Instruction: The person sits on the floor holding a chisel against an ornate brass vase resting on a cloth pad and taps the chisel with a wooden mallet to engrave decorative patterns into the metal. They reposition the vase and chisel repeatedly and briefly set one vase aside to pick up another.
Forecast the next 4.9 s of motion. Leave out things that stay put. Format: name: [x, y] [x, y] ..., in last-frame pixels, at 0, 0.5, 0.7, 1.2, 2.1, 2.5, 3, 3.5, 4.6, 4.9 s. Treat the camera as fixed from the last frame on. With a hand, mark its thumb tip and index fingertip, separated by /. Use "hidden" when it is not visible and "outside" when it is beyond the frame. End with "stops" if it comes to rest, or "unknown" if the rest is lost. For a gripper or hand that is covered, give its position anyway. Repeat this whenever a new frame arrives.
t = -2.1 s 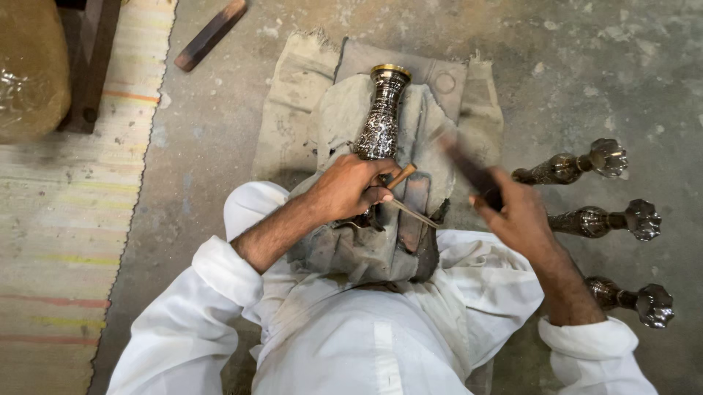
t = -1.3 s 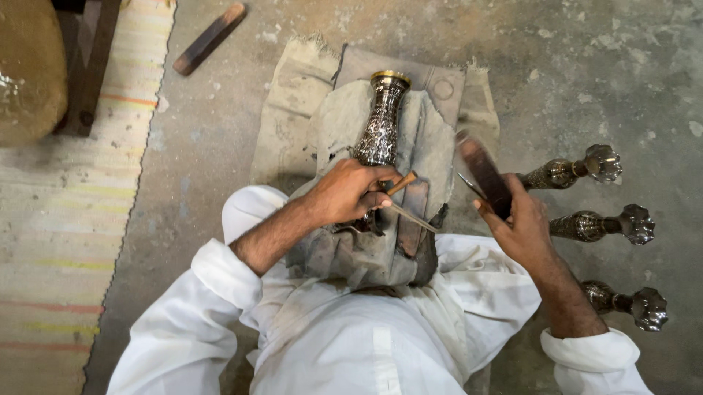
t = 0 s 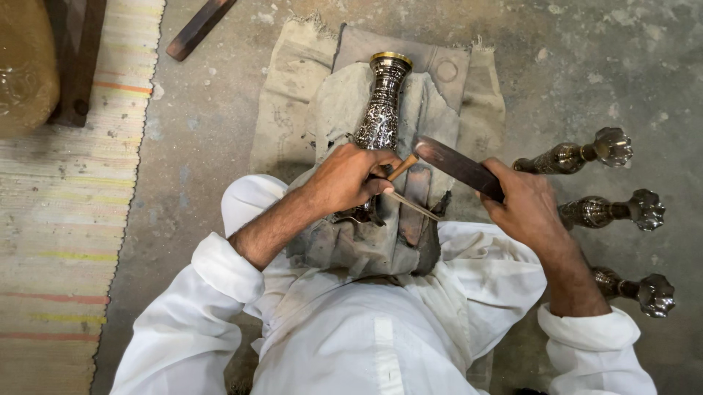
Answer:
dark wooden mallet stick: [479, 179] [478, 182] [481, 160] [486, 165] [487, 166] [487, 170] [489, 155] [471, 177] [485, 153] [482, 144]
small wooden-handled chisel: [399, 170] [384, 170] [385, 169] [387, 169] [385, 172] [384, 172] [385, 167] [344, 145] [378, 168] [376, 169]
left hand: [392, 190]/[399, 165] [380, 187]/[387, 161] [382, 187]/[387, 160] [381, 186]/[388, 161] [380, 189]/[388, 163] [377, 188]/[387, 162] [382, 184]/[387, 157] [353, 164]/[351, 145] [375, 192]/[377, 163] [374, 191]/[380, 165]
right hand: [481, 193]/[483, 173] [471, 201]/[484, 183] [469, 177]/[484, 159] [481, 176]/[481, 155] [483, 175]/[484, 156] [484, 183]/[485, 160] [481, 170]/[485, 145] [457, 199]/[470, 184] [475, 168]/[470, 143] [472, 154]/[471, 138]

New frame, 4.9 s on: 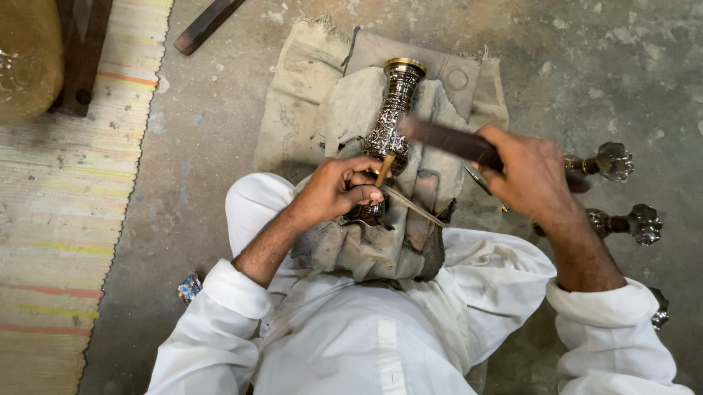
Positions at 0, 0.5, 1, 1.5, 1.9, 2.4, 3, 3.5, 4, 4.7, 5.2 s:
dark wooden mallet stick: [490, 154] [493, 154] [433, 186] [397, 214] [447, 209] [481, 174] [480, 172] [495, 141] [489, 137] [473, 164] [471, 180]
small wooden-handled chisel: [383, 173] [379, 172] [333, 160] [342, 152] [388, 171] [397, 175] [393, 176] [390, 174] [384, 174] [384, 168] [403, 177]
left hand: [380, 195]/[387, 170] [377, 195]/[385, 170] [345, 178]/[343, 158] [354, 170]/[351, 151] [387, 193]/[390, 167] [391, 199]/[396, 172] [388, 199]/[393, 172] [383, 197]/[388, 171] [382, 195]/[387, 167] [384, 187]/[387, 164] [398, 195]/[402, 170]
right hand: [479, 163]/[479, 147] [487, 168]/[473, 141] [411, 222]/[427, 193] [383, 234]/[402, 222] [431, 223]/[430, 208] [477, 194]/[481, 173] [478, 184]/[484, 162] [479, 171]/[489, 150] [481, 162]/[487, 138] [462, 187]/[474, 173] [471, 194]/[482, 182]

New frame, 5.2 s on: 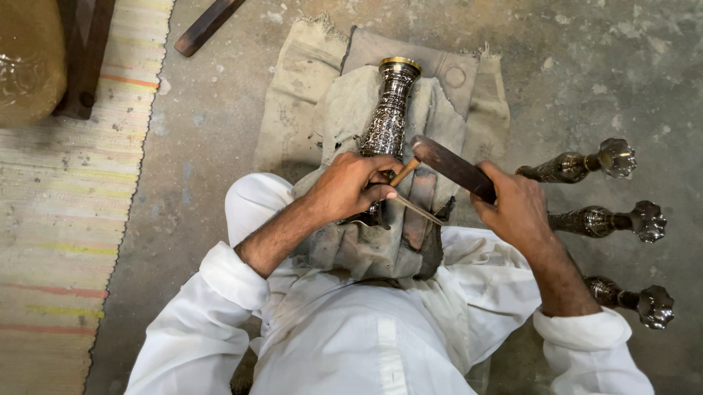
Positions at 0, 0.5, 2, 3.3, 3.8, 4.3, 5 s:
dark wooden mallet stick: [470, 178] [490, 170] [493, 172] [489, 157] [492, 161] stops
small wooden-handled chisel: [401, 176] [400, 175] [400, 172] [385, 173] [386, 173] [385, 175] [379, 173]
left hand: [396, 194]/[400, 168] [395, 195]/[399, 171] [394, 190]/[399, 166] [383, 192]/[387, 163] [383, 192]/[385, 168] [382, 194]/[385, 164] [380, 189]/[382, 162]
right hand: [470, 192]/[481, 180] [479, 185]/[493, 171] [488, 189]/[493, 168] [483, 173]/[483, 149] [486, 167]/[487, 150] [481, 167]/[492, 145] [489, 168]/[492, 148]

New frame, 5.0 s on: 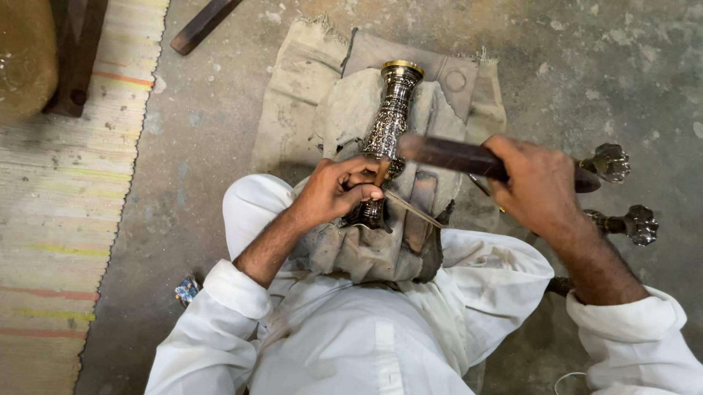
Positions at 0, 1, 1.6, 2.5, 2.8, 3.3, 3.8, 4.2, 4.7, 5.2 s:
dark wooden mallet stick: [494, 163] [501, 170] [394, 220] [472, 182] [487, 166] [492, 158] [480, 179] [455, 307] [431, 304] [431, 304]
small wooden-handled chisel: [380, 176] [374, 172] [335, 173] [396, 178] [396, 179] [396, 182] [358, 157] [286, 163] [321, 217] [363, 283]
beige cord loop strap: [409, 206] [409, 206] [409, 206] [409, 206] [409, 206] [409, 206] [409, 206] [409, 206] [370, 182] [387, 197]
left hand: [380, 192]/[383, 165] [374, 186]/[379, 162] [343, 189]/[339, 170] [391, 200]/[394, 172] [389, 204]/[391, 176] [390, 202]/[393, 175] [363, 174]/[362, 152] [291, 167]/[298, 158] [301, 123]/[307, 115] [357, 274]/[372, 260]
right hand: [489, 172]/[492, 152] [491, 182]/[492, 163] [382, 233]/[399, 219] [469, 197]/[478, 176] [481, 190]/[486, 169] [478, 189]/[490, 168] [476, 202]/[486, 186] [442, 271]/[447, 261] [425, 218]/[428, 211] [394, 199]/[366, 187]

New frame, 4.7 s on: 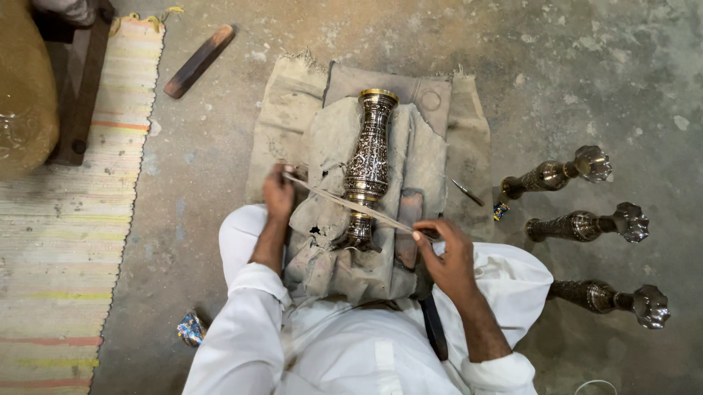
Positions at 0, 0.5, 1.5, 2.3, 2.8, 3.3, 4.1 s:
small wooden-handled chisel: [315, 241] [361, 303] [346, 261] [332, 268] [338, 266] [343, 264] [335, 275]
ornate engraved brass vase: [367, 169] [368, 170] [522, 141] [509, 157] stops
ornate engraved brass vase: [551, 176] [551, 176] [551, 176] [551, 176] [568, 180] [646, 156] [381, 173]
beige cord loop strap: [351, 205] [373, 218] [409, 239] [405, 238] [405, 238] [402, 244] [373, 270]
left hand: [288, 153]/[294, 145] [355, 295]/[368, 280] [341, 257]/[356, 239] [328, 262]/[345, 242] [335, 260]/[351, 239] [342, 259]/[356, 240] [341, 267]/[347, 237]
right hand: [416, 234]/[419, 226] [384, 217]/[355, 208] [504, 119]/[528, 105] [569, 159]/[626, 143] [582, 162]/[625, 146] [596, 203]/[653, 194] [365, 261]/[358, 244]

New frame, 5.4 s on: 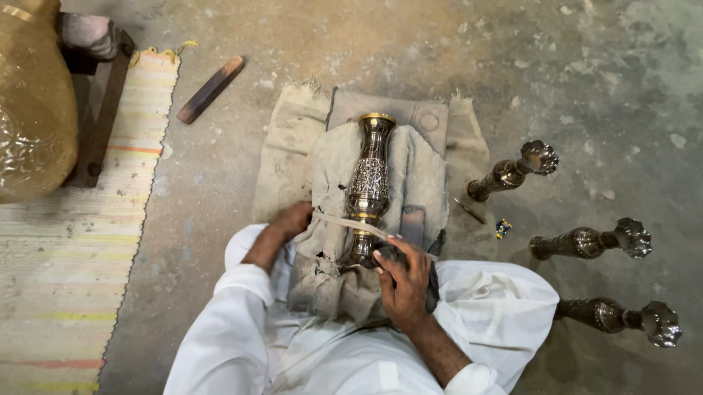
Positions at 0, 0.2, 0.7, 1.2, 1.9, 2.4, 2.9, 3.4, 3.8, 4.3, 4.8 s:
dark wooden mallet stick: hidden hidden hidden hidden hidden [468, 257] [461, 266] [454, 255] [453, 240] [454, 235] [469, 209]
small wooden-handled chisel: hidden hidden hidden [298, 197] [332, 201] [337, 208] [347, 203] [390, 215] [377, 209] [391, 217] [393, 217]
beige cord loop strap: [356, 225] [353, 222] [349, 219] [408, 244] stops
left hand: [319, 213]/[320, 210] [336, 218]/[338, 214] [346, 214]/[349, 207] [310, 191]/[311, 178] [341, 221]/[342, 203] [345, 224]/[348, 208] [356, 224]/[354, 213] [388, 237]/[388, 206] [383, 233]/[372, 214] [388, 238]/[390, 210] [389, 240]/[389, 211]
right hand: [379, 266]/[377, 253] [381, 266]/[378, 251] [380, 261]/[379, 247] [399, 257]/[402, 243] [421, 232]/[399, 240] [457, 243]/[452, 232] [455, 262]/[445, 249] [446, 270]/[437, 253] [445, 260]/[439, 241] [445, 256]/[443, 239] [466, 229]/[476, 212]

